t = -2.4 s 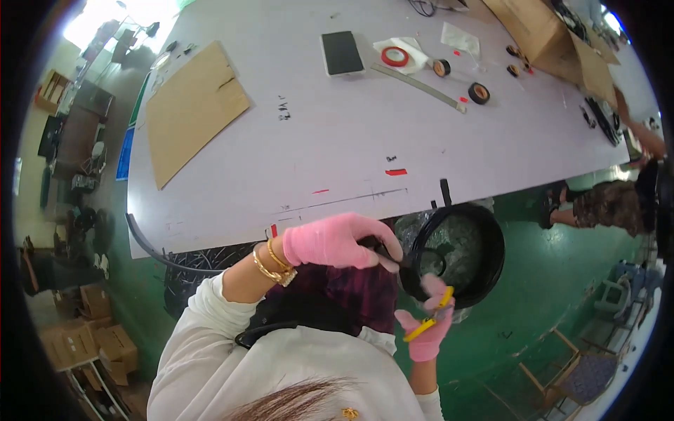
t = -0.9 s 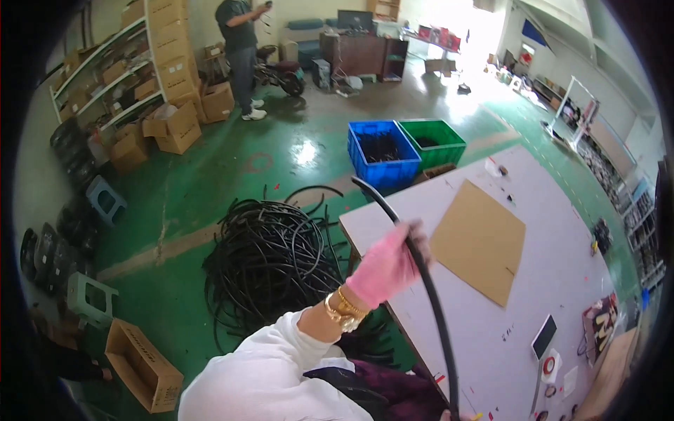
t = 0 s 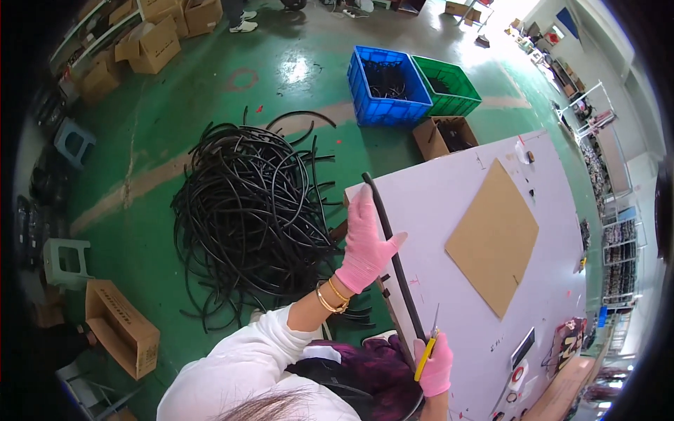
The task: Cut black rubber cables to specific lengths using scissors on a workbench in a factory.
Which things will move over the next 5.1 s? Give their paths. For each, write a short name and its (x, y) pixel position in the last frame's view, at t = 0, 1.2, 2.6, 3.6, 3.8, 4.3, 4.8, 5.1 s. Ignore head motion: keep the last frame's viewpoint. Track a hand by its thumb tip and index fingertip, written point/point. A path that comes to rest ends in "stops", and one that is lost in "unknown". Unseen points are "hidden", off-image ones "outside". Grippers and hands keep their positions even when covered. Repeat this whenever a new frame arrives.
yellow-handled scissors: (430, 344) (442, 349) (442, 352) (442, 397) outside outside outside outside
black rubber cable piece: (408, 298) (413, 301) (416, 305) (410, 328) (410, 342) (410, 351) (406, 365) (410, 364)
left hand: (393, 224)/(368, 190) (420, 231)/(398, 236) (416, 234)/(403, 239) (394, 211)/(389, 176) (387, 203)/(384, 169) (381, 202)/(382, 169) (366, 171)/(371, 145) (362, 164)/(368, 142)
right hand: (416, 341)/(429, 343) (428, 346)/(437, 348) (428, 350)/(434, 347) (430, 397)/(432, 396) outside outside outside outside

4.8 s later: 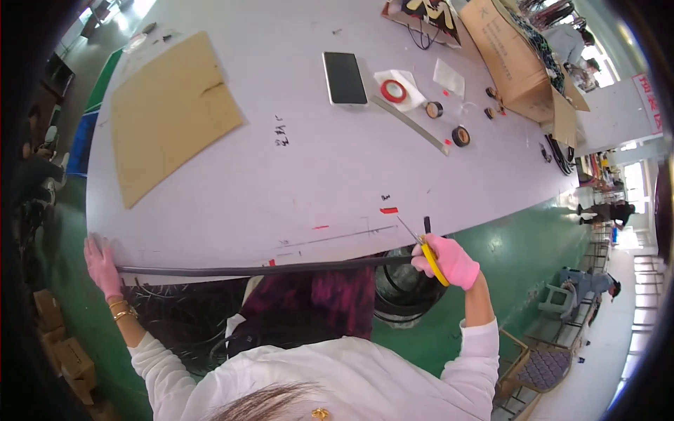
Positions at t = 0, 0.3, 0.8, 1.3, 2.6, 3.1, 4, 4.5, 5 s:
yellow-handled scissors: (424, 248) (417, 232) (405, 225) (403, 224) (397, 218) (392, 217) (407, 315) (380, 311) (374, 307)
black rubber cable piece: (258, 270) (265, 261) (265, 258) (264, 258) (224, 256) (266, 251) (281, 266) (280, 280) (274, 279)
left hand: (105, 244)/(91, 234) (101, 246)/(89, 237) (100, 245)/(89, 235) (99, 246)/(88, 235) (298, 242)/(300, 225) (390, 232)/(379, 223) (389, 260)/(384, 255) (387, 280)/(387, 277) (384, 278)/(383, 274)
right hand: (415, 261)/(421, 257) (411, 242)/(419, 236) (402, 234)/(416, 230) (404, 228)/(416, 224) (402, 224)/(411, 220) (395, 226)/(405, 220) (393, 316)/(397, 314) (361, 317)/(366, 310) (373, 296)/(365, 307)

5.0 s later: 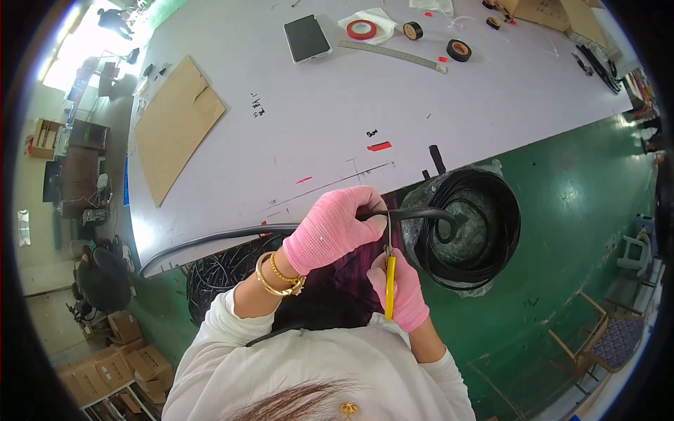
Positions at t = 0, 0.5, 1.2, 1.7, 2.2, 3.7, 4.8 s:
yellow-handled scissors: (390, 265) (390, 270) (458, 280) (332, 252) (285, 254) (229, 213) (237, 211)
black rubber cable piece: (240, 230) (234, 231) (199, 247) hidden hidden hidden hidden
black rubber cable piece: hidden hidden hidden (292, 256) (176, 255) (192, 236) (196, 236)
left hand: (375, 223)/(375, 219) (376, 223)/(405, 202) (367, 240)/(400, 234) (278, 279)/(278, 240) (130, 250)/(137, 243) (158, 231)/(166, 244) (158, 233)/(165, 245)
right hand: (387, 251)/(378, 265) (367, 273)/(375, 278) (423, 264)/(454, 259) (331, 241)/(331, 244) (266, 257)/(272, 243) (230, 223)/(231, 218) (238, 222)/(238, 214)

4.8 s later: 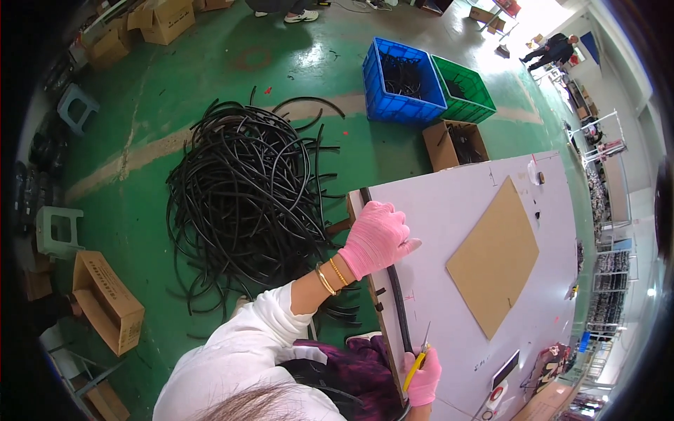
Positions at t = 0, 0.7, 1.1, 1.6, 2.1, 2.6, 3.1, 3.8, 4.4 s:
yellow-handled scissors: (419, 360) (404, 349) (399, 343) (400, 365) outside outside stops
black rubber cable piece: (400, 305) (393, 304) (390, 306) (388, 325) (397, 387) (396, 376) (393, 375) (386, 368) (388, 370)
left hand: (415, 244)/(392, 243) (404, 239)/(412, 209) (402, 234)/(409, 199) (397, 231)/(404, 198) (382, 185)/(393, 163) (379, 175)/(390, 154) (379, 174)/(390, 153) unknown
right hand: (407, 355)/(413, 354) (396, 347)/(410, 345) (395, 343)/(404, 336) (392, 365)/(403, 359) outside outside stops

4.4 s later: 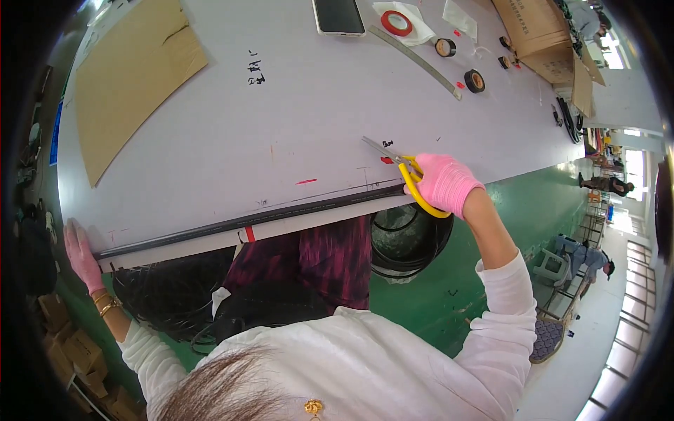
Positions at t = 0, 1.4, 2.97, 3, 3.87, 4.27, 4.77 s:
yellow-handled scissors: (405, 172) (397, 171) (370, 284) (370, 283) (410, 272) (366, 268) (280, 268)
black rubber cable piece: (247, 220) (245, 214) (241, 262) (244, 263) (194, 296) (145, 364) hidden
long black rubber cable: hidden hidden hidden hidden hidden (340, 246) (137, 271)
right hand: (407, 186)/(425, 175) (407, 180)/(411, 170) (360, 278)/(355, 284) (360, 278)/(355, 283) (396, 268)/(405, 258) (370, 234)/(354, 254) (258, 275)/(260, 256)

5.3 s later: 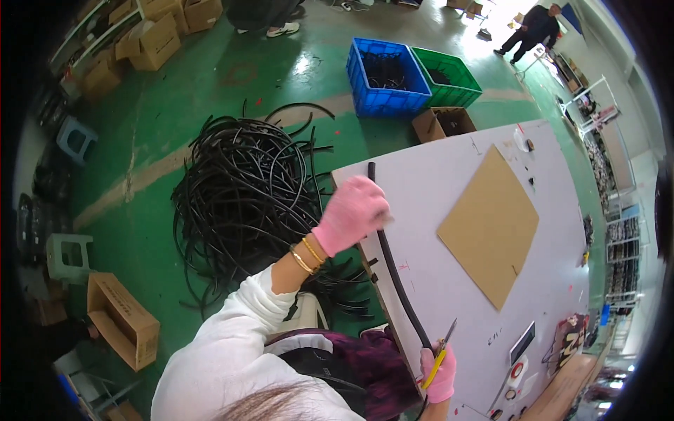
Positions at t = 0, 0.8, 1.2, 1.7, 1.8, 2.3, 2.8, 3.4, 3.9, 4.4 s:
yellow-handled scissors: (439, 356) (456, 356) (455, 359) (456, 357) (455, 355) (461, 355) (456, 365) (430, 416) outside (436, 418)
long black rubber cable: (397, 282) (416, 279) (416, 280) (420, 280) (418, 279) (421, 280) (420, 289) (395, 338) (404, 357) (401, 353)
left hand: (383, 210)/(378, 202) (396, 204)/(379, 210) (399, 204)/(381, 211) (398, 204)/(385, 210) (397, 205)/(386, 211) (397, 206)/(387, 212) (399, 208)/(390, 199) (364, 171)/(370, 145) (350, 148)/(358, 129) (350, 148)/(360, 127)
right hand: (423, 351)/(430, 351) (438, 351)/(439, 350) (437, 358)/(433, 358) (439, 357)/(436, 356) (438, 356)/(436, 357) (441, 356)/(442, 356) (437, 362)/(439, 358) (419, 415)/(417, 412) outside (433, 420)/outside

